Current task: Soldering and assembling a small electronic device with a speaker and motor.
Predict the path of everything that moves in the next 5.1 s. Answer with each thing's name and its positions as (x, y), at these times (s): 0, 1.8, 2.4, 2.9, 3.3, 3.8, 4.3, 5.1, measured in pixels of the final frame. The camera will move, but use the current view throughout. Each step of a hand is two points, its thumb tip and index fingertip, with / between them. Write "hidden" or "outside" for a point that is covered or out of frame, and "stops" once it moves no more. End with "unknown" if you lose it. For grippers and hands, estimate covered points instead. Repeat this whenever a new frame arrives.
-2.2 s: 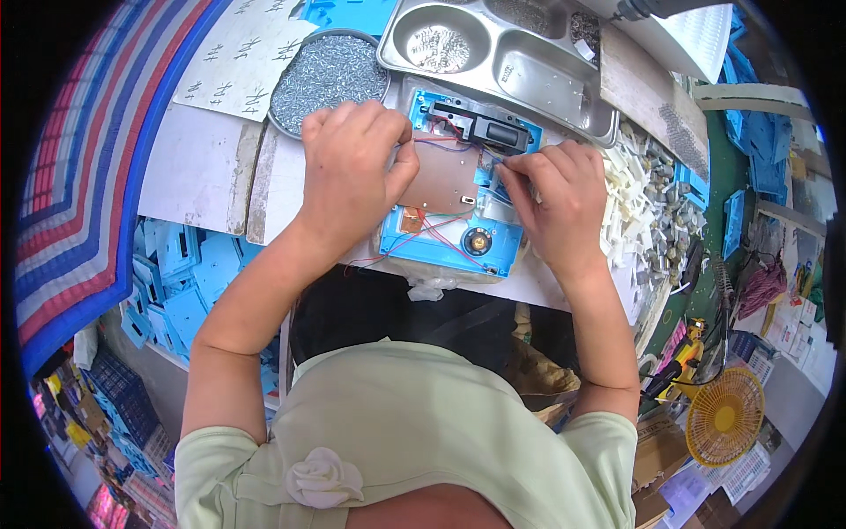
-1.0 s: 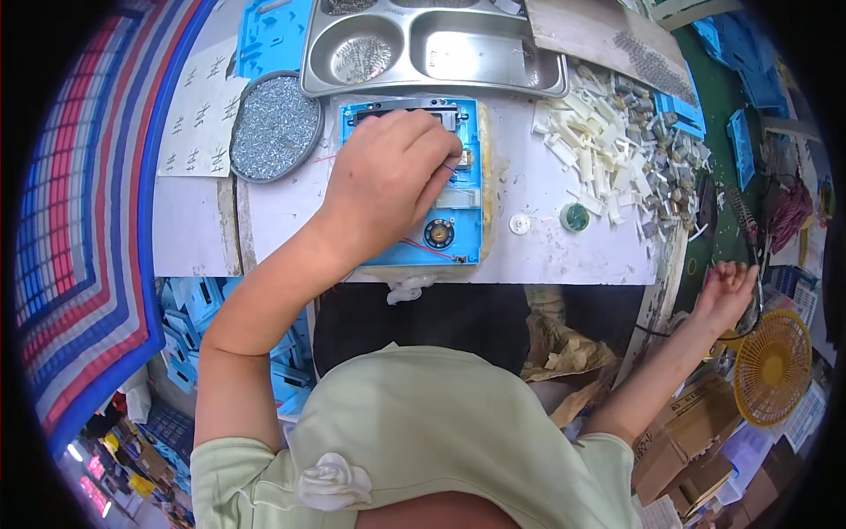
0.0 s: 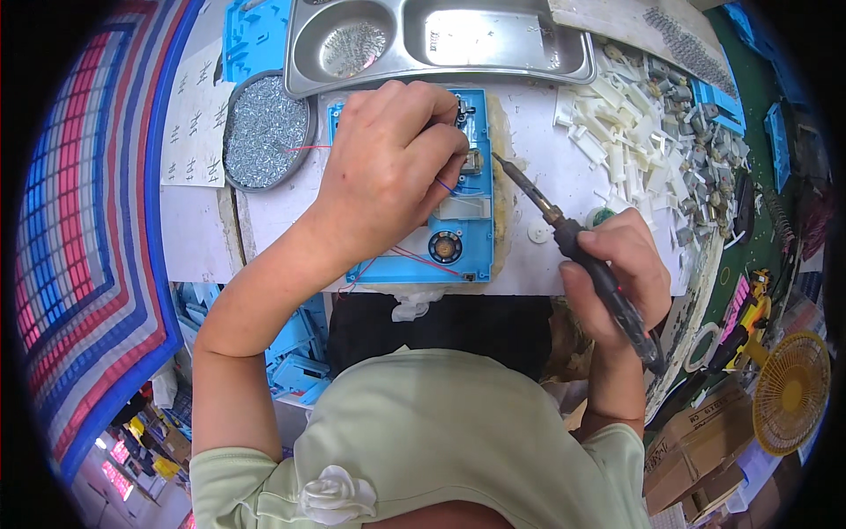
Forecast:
black soldering iron: (586, 258) (574, 255) (590, 255) (567, 271) (559, 271) (558, 271) (575, 268) (588, 273)
left hand: (444, 159)/(457, 144) (442, 165)/(459, 146) (450, 169)/(458, 160) (444, 177)/(452, 165) stops
right hand: (556, 260)/(584, 233) (551, 249)/(575, 225) (562, 248)/(593, 223) (545, 266)/(568, 244) (538, 266)/(558, 244) (537, 265)/(557, 243) (553, 261)/(575, 243) (560, 264)/(587, 245)

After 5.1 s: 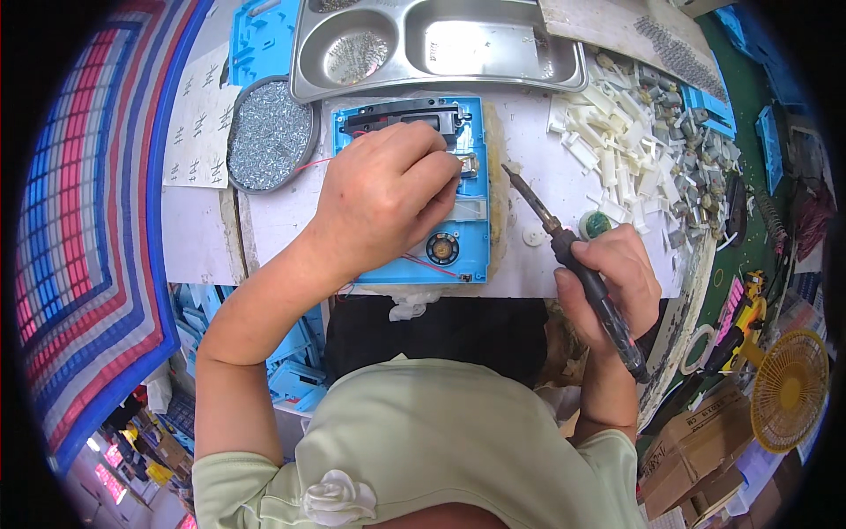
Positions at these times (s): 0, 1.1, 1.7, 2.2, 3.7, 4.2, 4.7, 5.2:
black soldering iron: (579, 267) (602, 256) (597, 257) (592, 259) (486, 143) (438, 134) (480, 126) (546, 170)
left hand: (444, 180)/(445, 171) (375, 170)/(385, 150) (415, 204)/(441, 180) (431, 200)/(456, 182) (414, 161)/(416, 152) (407, 159)/(411, 153) (412, 161)/(415, 148) (410, 160)/(397, 157)
right hand: (554, 264)/(579, 244) (576, 259)/(605, 235) unknown

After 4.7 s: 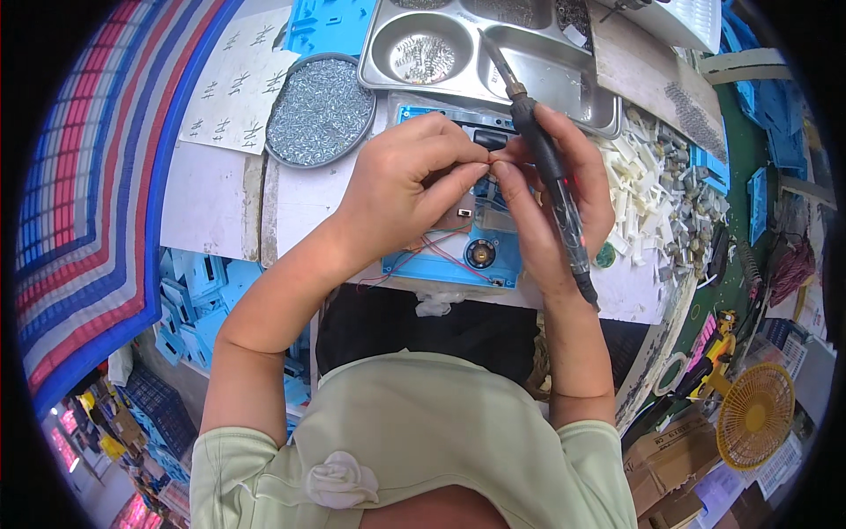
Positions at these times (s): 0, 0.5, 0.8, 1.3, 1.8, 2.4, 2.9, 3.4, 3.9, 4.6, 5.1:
black soldering iron: (543, 155) (590, 202) (573, 251) (553, 244) (563, 247) (562, 241) (562, 236) (564, 235) (578, 246) (615, 258) (571, 198)
left hand: (471, 169)/(476, 158) (464, 168)/(453, 163) (462, 165)/(449, 163) (460, 162)/(448, 159) (461, 162)/(446, 159) (456, 162)/(444, 158) (455, 162)/(443, 158) (453, 160)/(444, 158) (454, 161)/(443, 157) (479, 202)/(477, 182) (482, 204)/(482, 195)
right hand: (501, 167)/(531, 110) (550, 207)/(591, 171) (548, 246)/(572, 224) (527, 239)/(544, 216) (537, 246)/(554, 222) unknown

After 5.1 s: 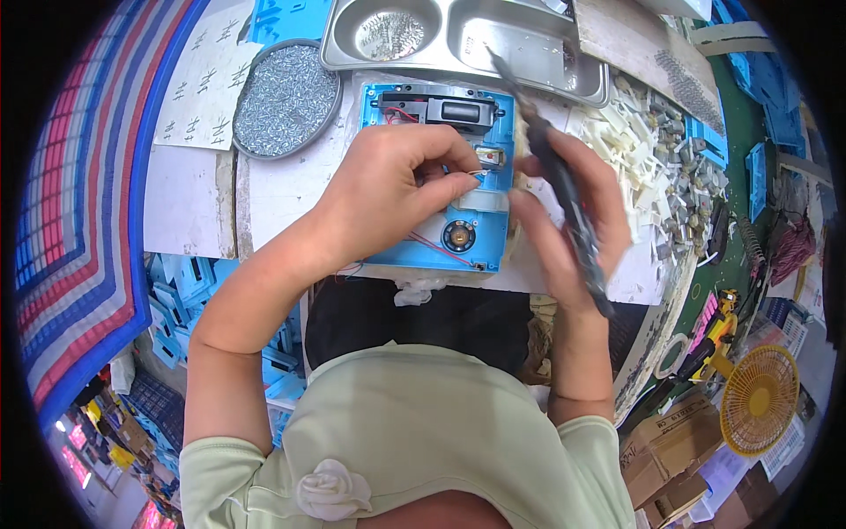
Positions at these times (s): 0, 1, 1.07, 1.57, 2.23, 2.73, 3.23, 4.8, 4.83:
black soldering iron: (555, 172) (565, 284) (564, 282) (566, 282) (586, 286) (569, 288) hidden (759, 297) (759, 297)
left hand: (459, 183)/(459, 173) (445, 217)/(453, 208) (445, 217)/(453, 208) (446, 219)/(453, 208) (447, 220)/(458, 211) (439, 221)/(449, 212) (442, 221)/(450, 214) (408, 216)/(425, 198) (403, 212)/(417, 194)
right hand: (515, 193)/(546, 135) (548, 289)/(552, 262) (547, 288)/(550, 260) (548, 287)/(553, 258) (569, 292)/(580, 262) (550, 294)/(557, 266) unknown

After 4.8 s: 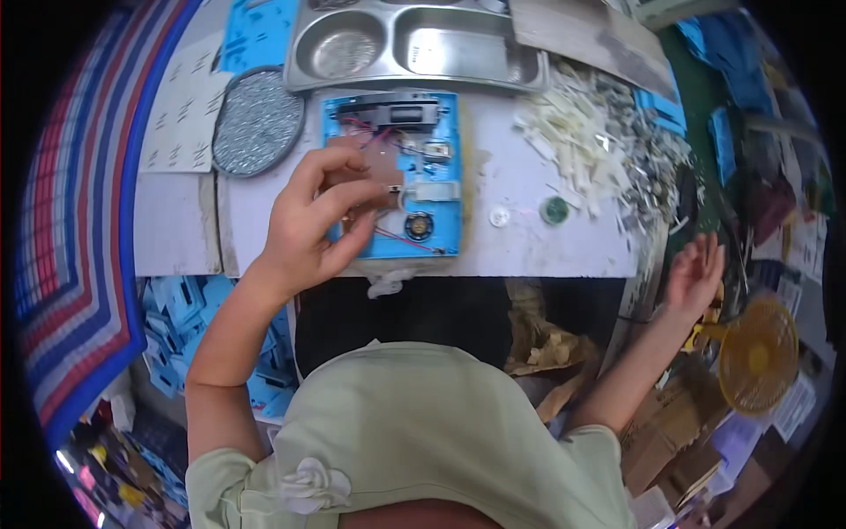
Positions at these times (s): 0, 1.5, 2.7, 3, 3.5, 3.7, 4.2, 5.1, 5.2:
blue plastic back cover: (722, 144) (722, 144) (722, 144) (720, 121) (764, 139) (540, 108) (413, 166) (405, 170) (395, 171)
left hand: (369, 213)/(379, 194) (414, 183)/(429, 156) (407, 140)/(397, 113) (406, 151)/(407, 114) (420, 147)/(424, 93) (440, 196)/(455, 139) (369, 211)/(340, 123) (262, 159)/(256, 142) (255, 156)/(246, 142)
right hand: (717, 246)/(712, 229) (456, 154)/(484, 158) (570, 87)/(571, 88) (717, 129)/(718, 137) (797, 144)/(795, 119) (670, 119)/(655, 58) (462, 228)/(495, 167) (460, 220)/(456, 164) (457, 201)/(452, 158)

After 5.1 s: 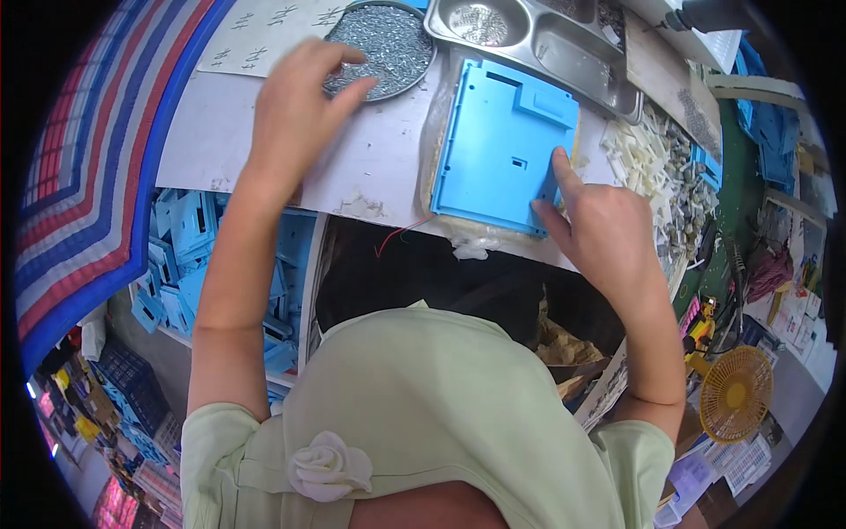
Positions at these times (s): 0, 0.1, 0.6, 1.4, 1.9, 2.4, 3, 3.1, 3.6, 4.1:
left hand: (365, 90)/(364, 71) (350, 85)/(343, 69) (363, 61)/(357, 59) (459, 95)/(457, 84) (362, 73)/(356, 70) (355, 53)/(347, 51) (539, 192)/(534, 181) (539, 195)/(538, 185) (529, 205)/(533, 195) (525, 207)/(524, 191)
right hand: (546, 207)/(553, 158) (552, 190)/(556, 153) (390, 49)/(402, 45) (568, 99)/(572, 95) (435, 49)/(429, 34) (428, 30)/(437, 23) (565, 155)/(573, 153) (567, 154)/(572, 151) (579, 152)/(582, 139) (599, 164)/(602, 151)

